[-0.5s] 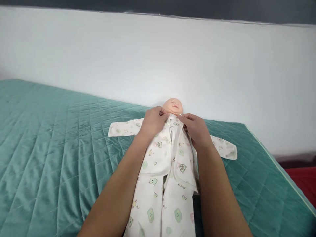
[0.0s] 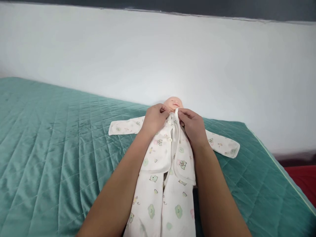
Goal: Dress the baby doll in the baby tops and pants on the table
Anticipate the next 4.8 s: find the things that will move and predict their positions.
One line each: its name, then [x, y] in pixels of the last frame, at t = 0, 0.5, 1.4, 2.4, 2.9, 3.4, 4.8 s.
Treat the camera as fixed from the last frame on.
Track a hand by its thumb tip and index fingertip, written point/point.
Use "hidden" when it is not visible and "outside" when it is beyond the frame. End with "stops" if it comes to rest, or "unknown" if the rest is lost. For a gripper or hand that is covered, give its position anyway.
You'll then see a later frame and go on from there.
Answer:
left hand: [168, 112]/[169, 114] [170, 114]/[171, 117] [171, 112]/[173, 114] [170, 115]/[175, 112] [169, 113]/[175, 113] [167, 112]/[174, 114] [166, 118]/[173, 116]
right hand: [178, 112]/[175, 113] [176, 115]/[172, 115] [174, 115]/[174, 115] [173, 117]/[174, 115] [179, 112]/[176, 118] stops

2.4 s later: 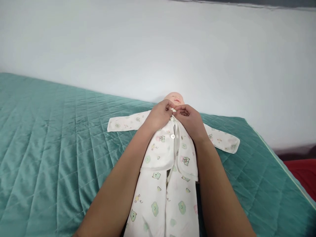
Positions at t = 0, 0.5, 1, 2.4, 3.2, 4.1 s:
left hand: [170, 111]/[175, 108] [169, 109]/[176, 109] [167, 108]/[175, 110] [167, 114]/[174, 112] [167, 107]/[173, 105] [171, 123]/[171, 124]
right hand: [173, 113]/[175, 110] [179, 107]/[177, 114] [181, 106]/[176, 112] [181, 106]/[176, 113] [184, 111]/[181, 118] [181, 126]/[179, 127]

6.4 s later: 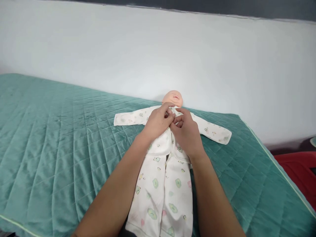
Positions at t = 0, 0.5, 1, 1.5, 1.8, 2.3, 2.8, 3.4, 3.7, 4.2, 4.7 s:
left hand: [173, 115]/[177, 107] [170, 116]/[175, 108] [169, 115]/[173, 112] [168, 117]/[172, 119] [165, 117]/[171, 114] [168, 127]/[168, 130] [170, 133]/[171, 131] [172, 131]/[171, 133] [173, 130]/[171, 131] [175, 128]/[173, 131] [171, 130]/[170, 131]
right hand: [172, 121]/[175, 110] [171, 122]/[175, 112] [170, 122]/[174, 112] [173, 133]/[176, 125] [177, 132]/[183, 136] [173, 124]/[180, 134] [172, 125]/[174, 134] [176, 123]/[177, 134] [175, 123]/[176, 134] [173, 125]/[174, 133] [174, 126]/[175, 130]

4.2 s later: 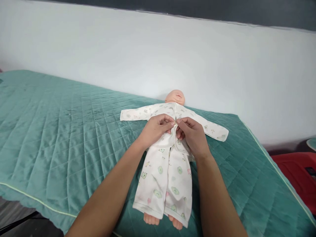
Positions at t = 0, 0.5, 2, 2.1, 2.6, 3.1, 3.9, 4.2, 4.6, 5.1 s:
left hand: [178, 121]/[176, 125] [175, 124]/[173, 125] [165, 124]/[166, 124] [163, 121]/[164, 122] [147, 148]/[152, 145] [147, 146]/[153, 144] [157, 149]/[160, 143] [157, 146]/[162, 143] [156, 146]/[157, 150] [131, 126]/[132, 114]
right hand: [176, 119]/[177, 127] [177, 121]/[178, 124] [196, 117]/[195, 118] [196, 117]/[195, 115] [178, 149]/[183, 131] [189, 156]/[189, 145] [187, 155]/[184, 149] [186, 151]/[181, 146] [181, 153]/[176, 152] [207, 143]/[210, 135]

